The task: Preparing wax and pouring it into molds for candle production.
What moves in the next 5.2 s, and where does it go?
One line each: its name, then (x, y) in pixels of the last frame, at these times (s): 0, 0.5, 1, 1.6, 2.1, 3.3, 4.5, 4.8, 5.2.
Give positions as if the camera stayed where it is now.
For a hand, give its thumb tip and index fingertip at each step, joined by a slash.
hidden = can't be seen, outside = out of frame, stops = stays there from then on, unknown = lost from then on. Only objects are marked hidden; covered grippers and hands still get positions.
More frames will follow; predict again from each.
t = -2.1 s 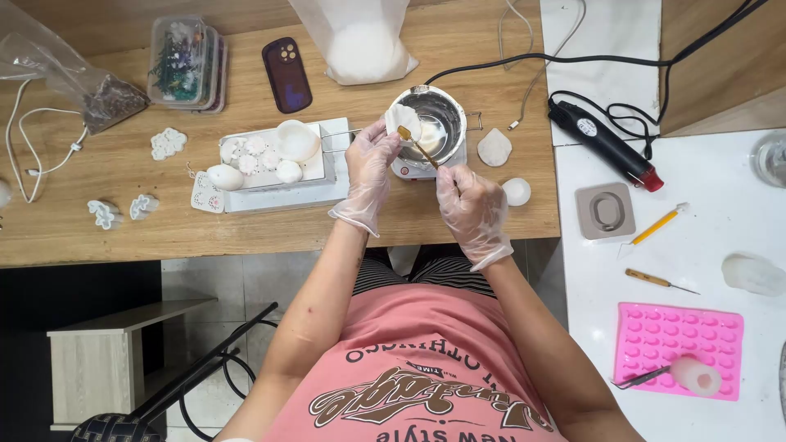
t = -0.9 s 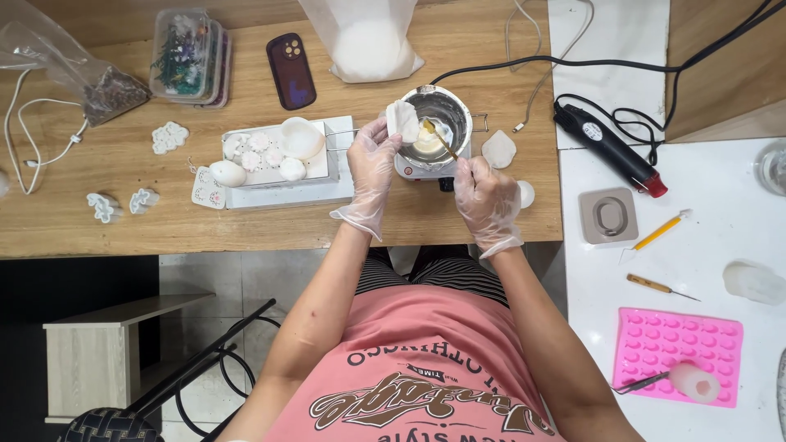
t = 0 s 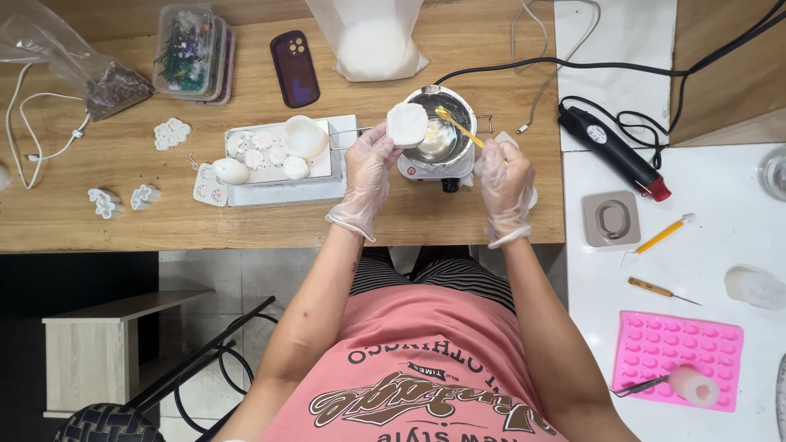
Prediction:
white silicone petal mold: (407, 124) (414, 129) (407, 130) (409, 126) (410, 124) (419, 143) (420, 138) (421, 138) (416, 131)
small gold spoon: (459, 126) (439, 137) (463, 133) (444, 139) (430, 150) (431, 138) (450, 132) (455, 134) (471, 129)
left hand: (389, 137)/(389, 123) (396, 139)/(399, 126) (406, 139)/(395, 114) (400, 137)/(394, 121) (403, 135)/(396, 119) (396, 131)/(404, 132) (394, 128)/(400, 130) (394, 129)/(401, 129) (396, 138)/(401, 125)
right hand: (490, 139)/(485, 169) (462, 152)/(469, 170) (479, 138)/(483, 162) (475, 151)/(469, 180) (453, 173)/(463, 195) (457, 155)/(464, 180) (471, 143)/(477, 169) (477, 144)/(479, 169) (494, 143)/(492, 166)

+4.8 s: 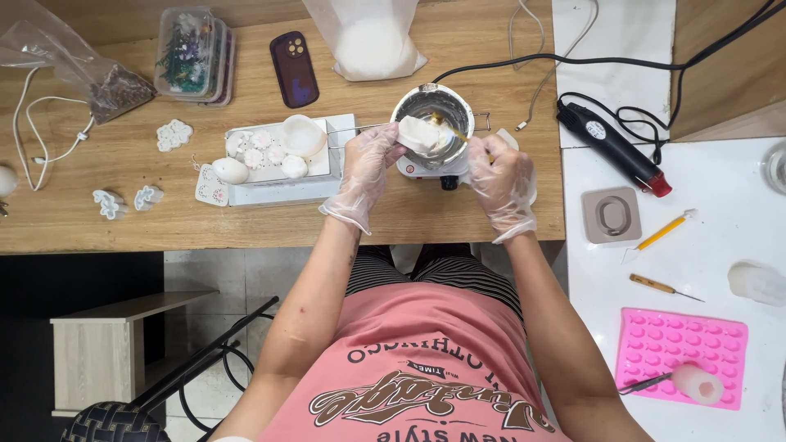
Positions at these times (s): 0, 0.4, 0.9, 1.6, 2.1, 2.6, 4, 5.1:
small gold spoon: (452, 130) (468, 125) (452, 135) (443, 124) (454, 132) (447, 130) (438, 140) (443, 132)
right hand: (475, 140)/(477, 166) (492, 139)/(489, 162) (480, 136)/(473, 160) (464, 134)/(472, 158) (475, 131)/(479, 157) (468, 140)/(477, 164) (467, 153)/(467, 183) (475, 143)/(472, 173)

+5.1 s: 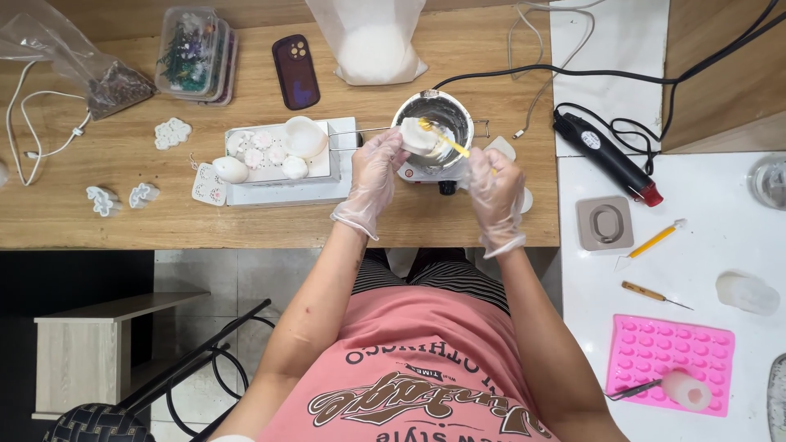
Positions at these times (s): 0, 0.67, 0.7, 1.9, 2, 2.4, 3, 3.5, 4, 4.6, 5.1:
white silicone petal mold: (418, 136) (417, 139) (416, 139) (411, 132) (411, 131) (412, 129) (408, 134) (409, 135) (411, 131) (408, 125) (409, 120)
small gold spoon: (445, 138) (462, 137) (462, 138) (451, 142) (451, 141) (443, 146) (451, 143) (460, 141) (451, 139) (445, 152) (452, 151)
right hand: (475, 149)/(472, 179) (476, 143)/(477, 169) (475, 143)/(477, 168) (466, 159)/(473, 181) (468, 161)/(474, 183) (462, 164)/(467, 192) (477, 152)/(477, 182) (473, 149)/(475, 178) (475, 147)/(478, 179) (460, 173)/(468, 196) (476, 152)/(474, 179)

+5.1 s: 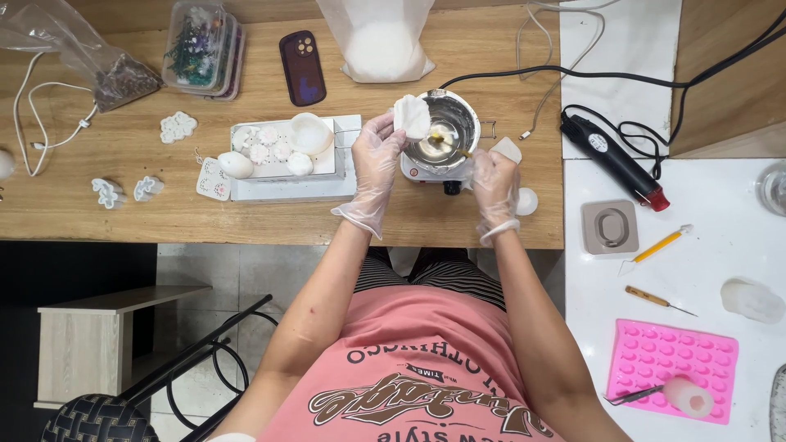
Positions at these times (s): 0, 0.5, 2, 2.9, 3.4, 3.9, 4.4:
small gold spoon: (454, 149) (436, 151) (453, 147) (461, 145) (463, 133) (462, 135) (455, 133)
right hand: (478, 150)/(476, 177) (452, 172)/(459, 195) (471, 164)/(475, 189) (485, 157)/(477, 181) (479, 140)/(481, 158) (491, 143)/(485, 170) (475, 150)/(483, 173)

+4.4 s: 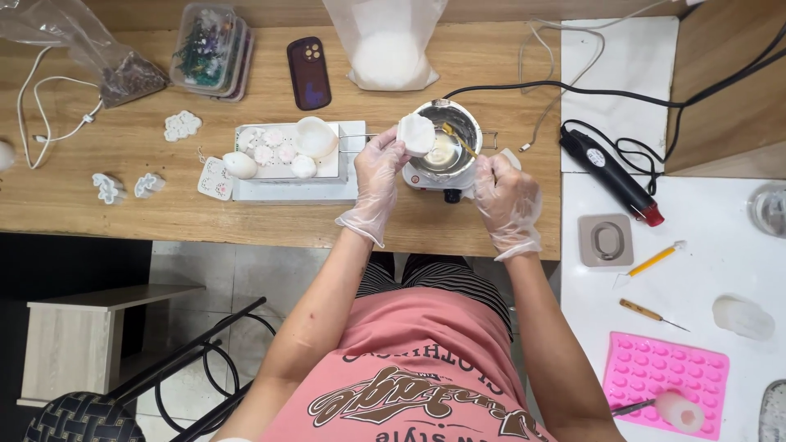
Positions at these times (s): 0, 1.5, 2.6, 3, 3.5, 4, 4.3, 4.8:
white silicone petal mold: (416, 134) (436, 147) (431, 141) (425, 139) (427, 137) (425, 137) (421, 133) (423, 129)
small gold spoon: (461, 141) (474, 138) (471, 138) (461, 157) (455, 151) (463, 160) (464, 151) (459, 153)
left hand: (403, 142)/(402, 130) (413, 142)/(417, 136) (413, 138)/(416, 130) (419, 138)/(412, 123) (412, 135)/(413, 127) (421, 137)/(413, 122) (408, 134)/(408, 123) (413, 136)/(411, 121)
right hand: (479, 159)/(486, 181) (495, 149)/(498, 180) (491, 156)/(493, 188) (488, 165)/(483, 189) (476, 169)/(484, 197) (483, 159)/(485, 182) (495, 164)/(484, 171) (477, 173)/(486, 199)

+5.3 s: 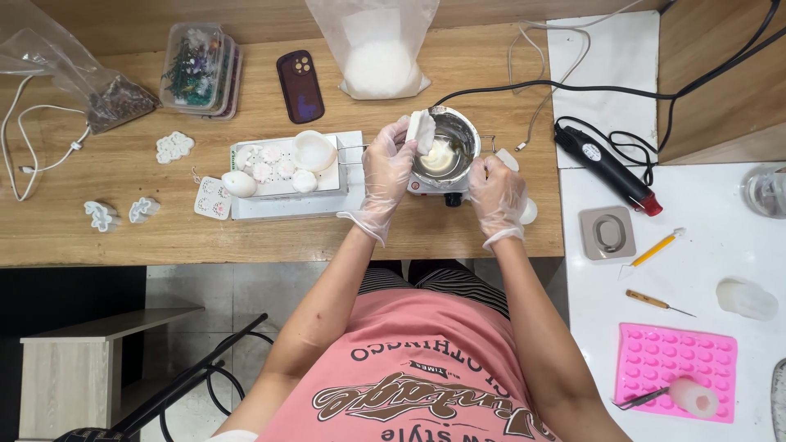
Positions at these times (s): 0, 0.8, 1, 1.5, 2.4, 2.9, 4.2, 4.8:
small gold spoon: (462, 153) (455, 150) (458, 146) (467, 154) (474, 148) (470, 147) (454, 155) (439, 150)
left hand: (416, 140)/(410, 121) (409, 134)/(405, 122) (404, 134)/(400, 122) (405, 138)/(402, 127) (400, 134)/(398, 123) (394, 145)/(396, 131) (408, 143)/(401, 126) (405, 142)/(406, 136)
right hand: (477, 157)/(478, 182) (475, 168)/(483, 191) (478, 160)/(482, 182) (483, 160)/(476, 188) (486, 154)/(476, 181) (488, 154)/(489, 171) (477, 158)/(475, 177) (462, 169)/(470, 192)

